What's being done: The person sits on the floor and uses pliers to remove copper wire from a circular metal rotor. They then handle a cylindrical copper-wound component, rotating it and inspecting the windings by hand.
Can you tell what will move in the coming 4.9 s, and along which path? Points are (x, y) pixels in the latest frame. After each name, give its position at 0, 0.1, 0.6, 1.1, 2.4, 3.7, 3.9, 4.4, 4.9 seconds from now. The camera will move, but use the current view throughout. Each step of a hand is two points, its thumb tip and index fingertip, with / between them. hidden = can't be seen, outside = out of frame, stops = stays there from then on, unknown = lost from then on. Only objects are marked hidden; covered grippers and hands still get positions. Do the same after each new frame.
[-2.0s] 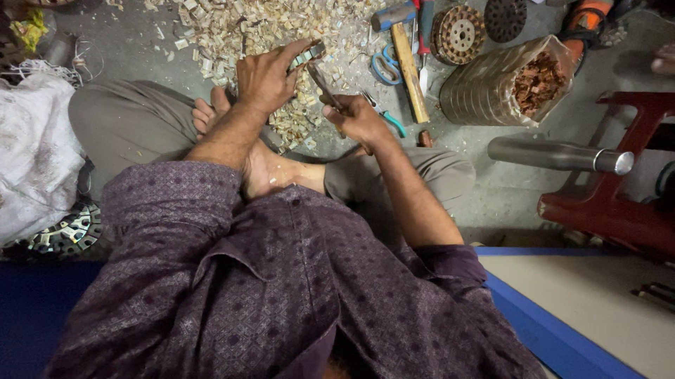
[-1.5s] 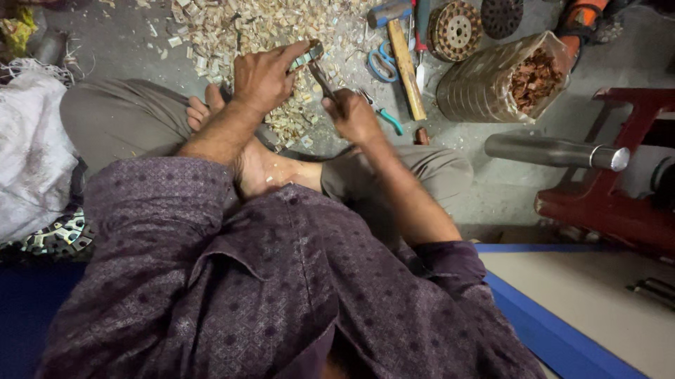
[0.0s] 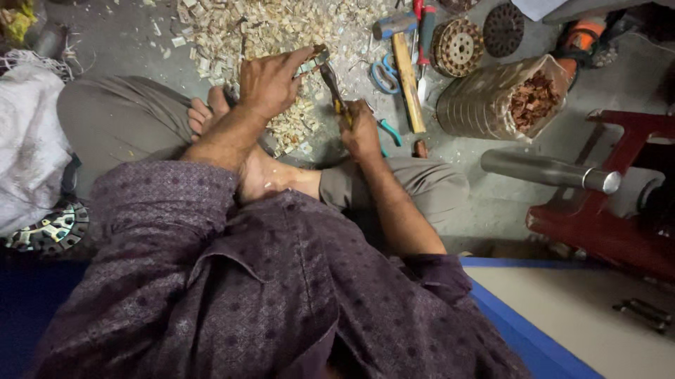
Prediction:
right hand: (339, 117)/(343, 108) (341, 116)/(345, 109) (334, 122)/(332, 114) (332, 124)/(334, 114) (323, 101)/(346, 102) (328, 120)/(333, 116) (326, 115)/(341, 108) (321, 112)/(341, 118) (327, 105)/(342, 117)

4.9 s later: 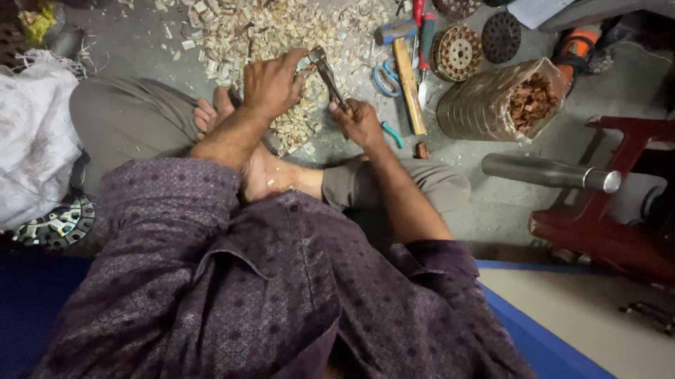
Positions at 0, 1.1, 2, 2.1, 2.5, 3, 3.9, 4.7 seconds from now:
right hand: (332, 106)/(346, 118) (334, 120)/(335, 106) (325, 114)/(338, 96) (322, 118)/(333, 110) (320, 108)/(341, 109) (336, 123)/(333, 110) (333, 117)/(337, 106) (328, 112)/(347, 111)

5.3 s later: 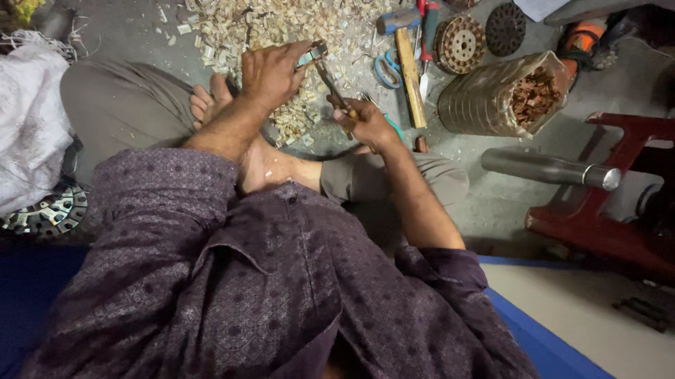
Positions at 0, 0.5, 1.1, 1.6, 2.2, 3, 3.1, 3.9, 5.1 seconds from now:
right hand: (333, 114)/(328, 102) (331, 113)/(332, 102) (320, 108)/(339, 108) (332, 99)/(350, 108) (330, 118)/(331, 108) (319, 116)/(336, 116) (318, 114)/(337, 116) (329, 104)/(338, 110) (321, 106)/(340, 92)

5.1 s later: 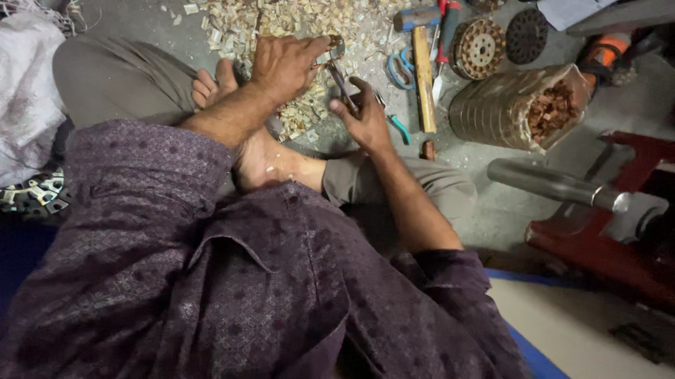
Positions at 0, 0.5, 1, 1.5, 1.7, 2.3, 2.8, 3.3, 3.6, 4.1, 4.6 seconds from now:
left hand: (317, 70)/(325, 38) (319, 68)/(328, 36) (309, 65)/(310, 34) (309, 65)/(310, 35) (308, 69)/(312, 37) (307, 70)/(316, 39) (314, 69)/(321, 32) (310, 68)/(314, 40) stops
right hand: (332, 104)/(353, 91) (328, 98)/(349, 102) (334, 99)/(348, 101) (329, 117)/(331, 101) (331, 112)/(332, 98) (323, 109)/(338, 106) (330, 96)/(349, 98) (336, 113)/(339, 109) (332, 115)/(334, 105) stops

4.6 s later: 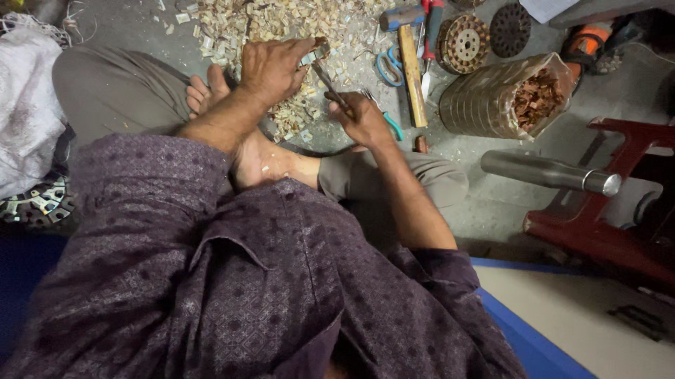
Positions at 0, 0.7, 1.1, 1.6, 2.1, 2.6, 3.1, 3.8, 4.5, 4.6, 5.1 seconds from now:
yellow-handled pliers: (333, 92) (332, 89) (338, 79) (341, 93) (337, 96) (335, 92) (339, 82) (343, 96) (336, 102) stops
right hand: (330, 106)/(332, 98) (321, 103)/(337, 104) (322, 94)/(341, 98) (333, 109)/(335, 107) (331, 112)/(330, 100) (325, 104)/(342, 90) (324, 102)/(340, 110) (334, 106)/(337, 105) (332, 115)/(333, 104) stops

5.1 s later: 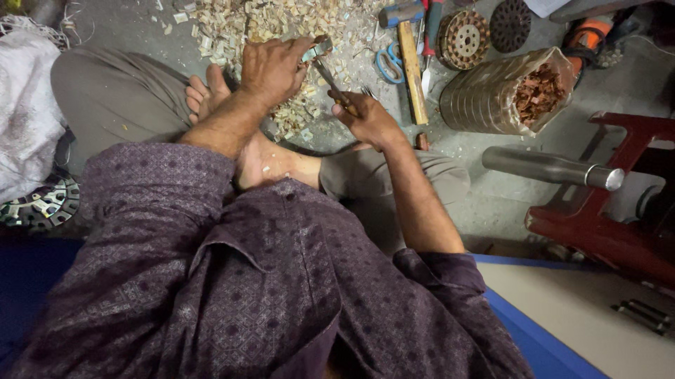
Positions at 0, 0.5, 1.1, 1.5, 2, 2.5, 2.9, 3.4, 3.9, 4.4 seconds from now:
round copper-wound rotor: (311, 53) (311, 54) (312, 52) (310, 46) (280, 23) (266, 10) (260, 11) (263, 14) (265, 19) (271, 25)
yellow-handled pliers: (336, 91) (331, 84) (348, 66) (359, 88) (339, 142) (225, 107) stops
teal-handled pliers: (368, 93) (368, 93) (368, 93) (368, 93) (368, 93) (323, 114) (303, 111) (190, 88) (115, 82) (77, 79)
left hand: (307, 70)/(308, 39) (304, 70)/(308, 40) (310, 69)/(311, 37) (304, 62)/(300, 35) (274, 19)/(251, 2) (251, 12)/(271, 6) (256, 15)/(260, 1) (261, 23)/(260, 7) (260, 25)/(259, 8) (267, 33)/(270, 17)
right hand: (331, 109)/(332, 95) (323, 100)/(343, 82) (320, 93)/(341, 94) (329, 95)/(347, 102) (342, 124)/(354, 116) (350, 121)/(370, 121) (349, 114)/(364, 112) (313, 118)/(340, 110) (303, 115)/(314, 132) (298, 108)/(300, 130)

